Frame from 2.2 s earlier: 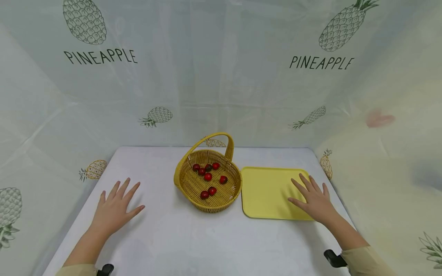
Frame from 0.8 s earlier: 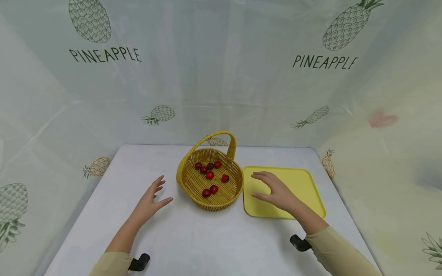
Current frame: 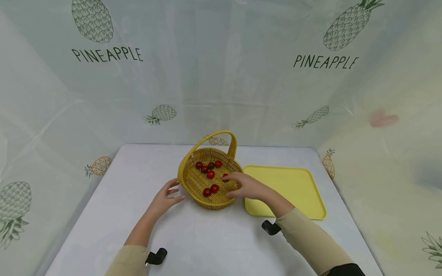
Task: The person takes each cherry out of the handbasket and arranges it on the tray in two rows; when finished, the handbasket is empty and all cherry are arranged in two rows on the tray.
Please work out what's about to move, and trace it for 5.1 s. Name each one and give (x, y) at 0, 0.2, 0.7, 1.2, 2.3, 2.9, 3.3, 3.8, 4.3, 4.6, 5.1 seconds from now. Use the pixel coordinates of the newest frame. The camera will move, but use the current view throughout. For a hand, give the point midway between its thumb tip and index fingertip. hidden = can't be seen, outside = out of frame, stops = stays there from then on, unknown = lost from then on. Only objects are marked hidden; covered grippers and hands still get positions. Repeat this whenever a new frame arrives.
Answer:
red cherry: (207, 192) (207, 192) (207, 192) (207, 192) (207, 193) (210, 189) (215, 185) (224, 181) (233, 178) (240, 175) (249, 172)
left hand: (180, 189) (182, 191) (187, 191) stops
right hand: (225, 190) (221, 189) (213, 191) (207, 192) (206, 195) (209, 192) (212, 189) (221, 184) (231, 182) (238, 179) (249, 176)

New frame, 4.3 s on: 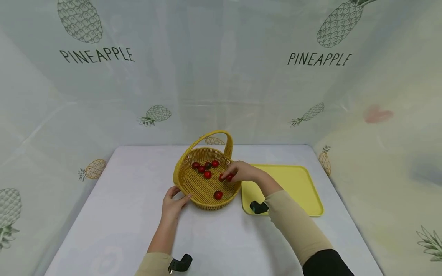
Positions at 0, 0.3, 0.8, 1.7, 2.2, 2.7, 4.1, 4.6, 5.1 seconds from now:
red cherry: (229, 178) (236, 175) (245, 171) stops
right hand: (227, 182) (235, 179) (245, 175) (251, 174) (250, 175) (251, 175) (250, 174) (252, 171) (248, 167)

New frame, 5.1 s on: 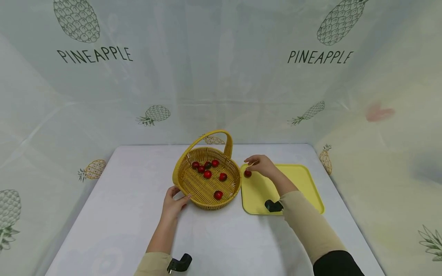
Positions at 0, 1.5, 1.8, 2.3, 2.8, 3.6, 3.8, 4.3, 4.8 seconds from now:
red cherry: (218, 195) (218, 195) (218, 195) (218, 195) (218, 195) (218, 191) (219, 188) (225, 183) (233, 179)
right hand: (248, 166) (219, 192) (218, 194) (217, 196) (217, 197) (218, 194) (219, 191) (223, 183) (231, 178)

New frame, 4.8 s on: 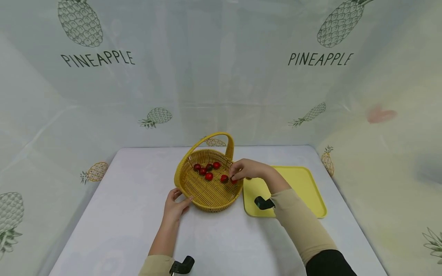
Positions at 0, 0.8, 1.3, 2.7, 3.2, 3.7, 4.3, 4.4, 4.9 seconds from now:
red cherry: (234, 180) (248, 178) (254, 177) (260, 174) stops
right hand: (232, 180) (248, 177) (254, 176) (260, 177) stops

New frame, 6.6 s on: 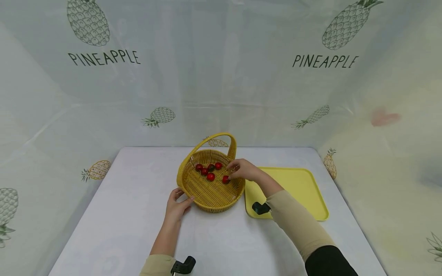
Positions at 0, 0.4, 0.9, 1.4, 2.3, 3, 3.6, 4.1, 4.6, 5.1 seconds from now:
red cherry: (226, 179) (226, 179) (225, 179) (223, 180) (222, 180) (232, 174) (246, 170) (256, 172) (262, 174) (267, 175)
right hand: (228, 175) (223, 178) (221, 182) (221, 185) (221, 184) (231, 179) (245, 174) (257, 175) (264, 176) (269, 177)

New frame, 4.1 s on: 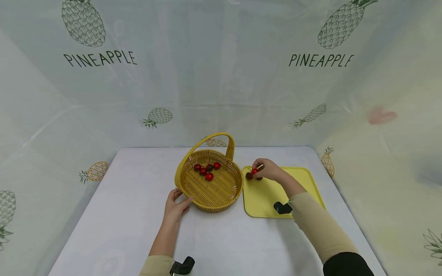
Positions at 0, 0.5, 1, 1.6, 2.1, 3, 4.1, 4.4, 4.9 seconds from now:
red cherry: (254, 172) (260, 173) (265, 174) stops
right hand: (255, 174) (262, 176) (267, 176) stops

